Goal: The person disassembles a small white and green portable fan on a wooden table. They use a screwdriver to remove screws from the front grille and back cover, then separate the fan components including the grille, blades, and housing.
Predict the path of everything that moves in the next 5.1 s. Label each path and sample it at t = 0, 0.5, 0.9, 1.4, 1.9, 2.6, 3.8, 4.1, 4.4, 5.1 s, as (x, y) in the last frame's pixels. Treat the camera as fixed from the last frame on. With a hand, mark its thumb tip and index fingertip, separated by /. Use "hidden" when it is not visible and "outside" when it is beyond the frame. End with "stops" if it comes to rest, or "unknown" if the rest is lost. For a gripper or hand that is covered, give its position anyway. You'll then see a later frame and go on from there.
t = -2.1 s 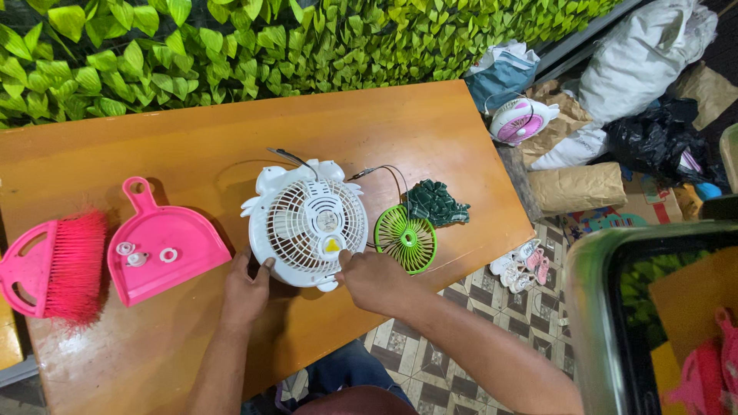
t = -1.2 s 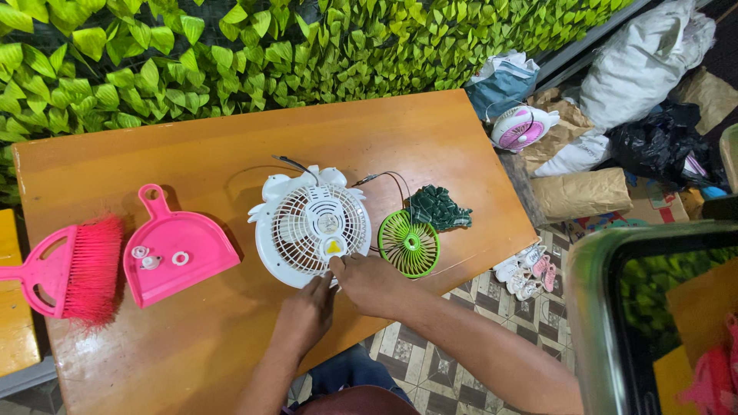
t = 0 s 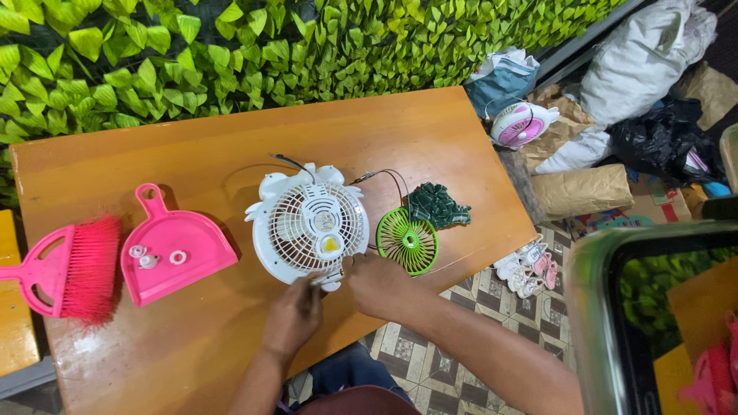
white portable fan: (310, 228) (311, 227) (311, 229) (312, 231) (315, 232) (316, 233) (319, 236) stops
yellow and black screwdriver: (341, 272) (342, 272) (345, 275) (346, 276) (354, 265) (405, 290) (381, 303) (378, 302) (372, 303) (362, 298)
left hand: (318, 291)/(320, 278) (286, 271)/(274, 260) (292, 271)/(274, 267) (293, 274)/(273, 272) (295, 275)/(273, 272) (263, 245)/(268, 253) (268, 257)/(268, 247) (273, 254)/(271, 245) (273, 254)/(271, 243) (277, 251)/(273, 238)
right hand: (361, 289)/(357, 274) (349, 276)/(356, 269) (349, 283)/(361, 277) (346, 279)/(365, 278) (374, 289)/(357, 272) (406, 291)/(402, 285) (379, 308)/(379, 299) (375, 305)/(376, 297) (370, 307)/(373, 297) (366, 310)/(377, 310)

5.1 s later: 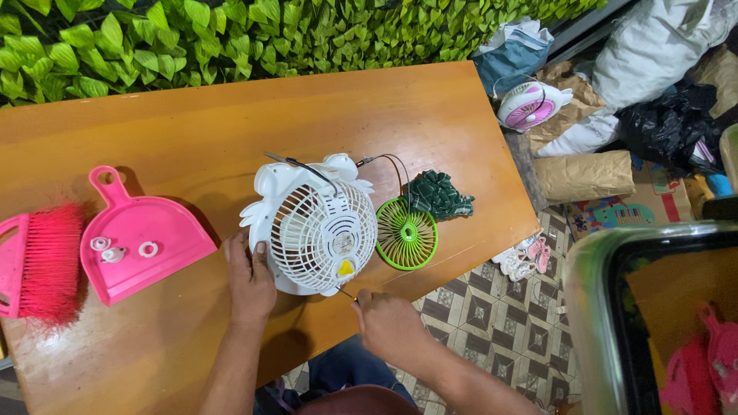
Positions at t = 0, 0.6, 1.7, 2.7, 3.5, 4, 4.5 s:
yellow and black screwdriver: (351, 296) (355, 294) (348, 291) hidden hidden (340, 274) (337, 275)
left hand: (259, 242)/(255, 228) (260, 242)/(254, 228) (257, 242)/(251, 228) (267, 266)/(254, 267) (334, 287)/(336, 284) (332, 283)/(333, 277) (331, 283)/(333, 276)
right hand: (354, 310)/(367, 309) (354, 305)/(372, 305) (351, 302)/(361, 295) (356, 289)/(350, 275) (338, 284)/(370, 280) (341, 286)/(349, 271) (352, 294)/(342, 271)

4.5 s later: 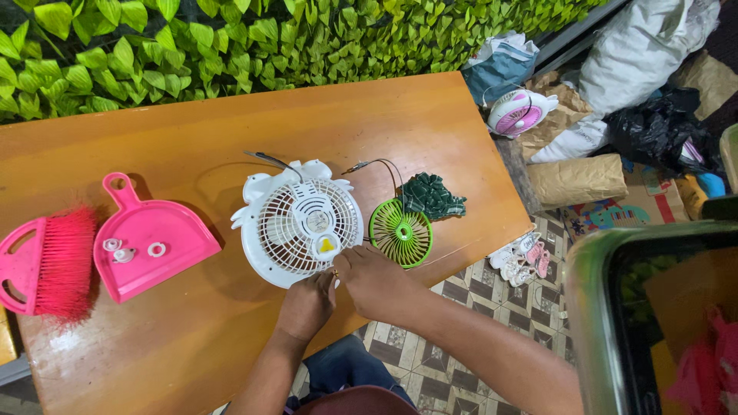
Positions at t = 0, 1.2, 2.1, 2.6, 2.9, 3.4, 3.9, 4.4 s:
yellow and black screwdriver: (334, 270) hidden hidden (343, 269) (382, 245) (360, 233) (361, 221) (375, 209)
left hand: (331, 282)/(332, 275) (328, 281)/(331, 277) (329, 280)/(330, 277) (331, 280)/(330, 275) (300, 271)/(297, 263) (274, 259)/(247, 241) (291, 296)/(269, 275) (259, 275)/(260, 285)
right hand: (350, 287)/(339, 266) (351, 286)/(348, 274) (344, 279)/(351, 269) (345, 279)/(340, 268) (387, 247)/(379, 242) (344, 239)/(356, 220) (343, 231)/(354, 197) (365, 211)/(362, 208)

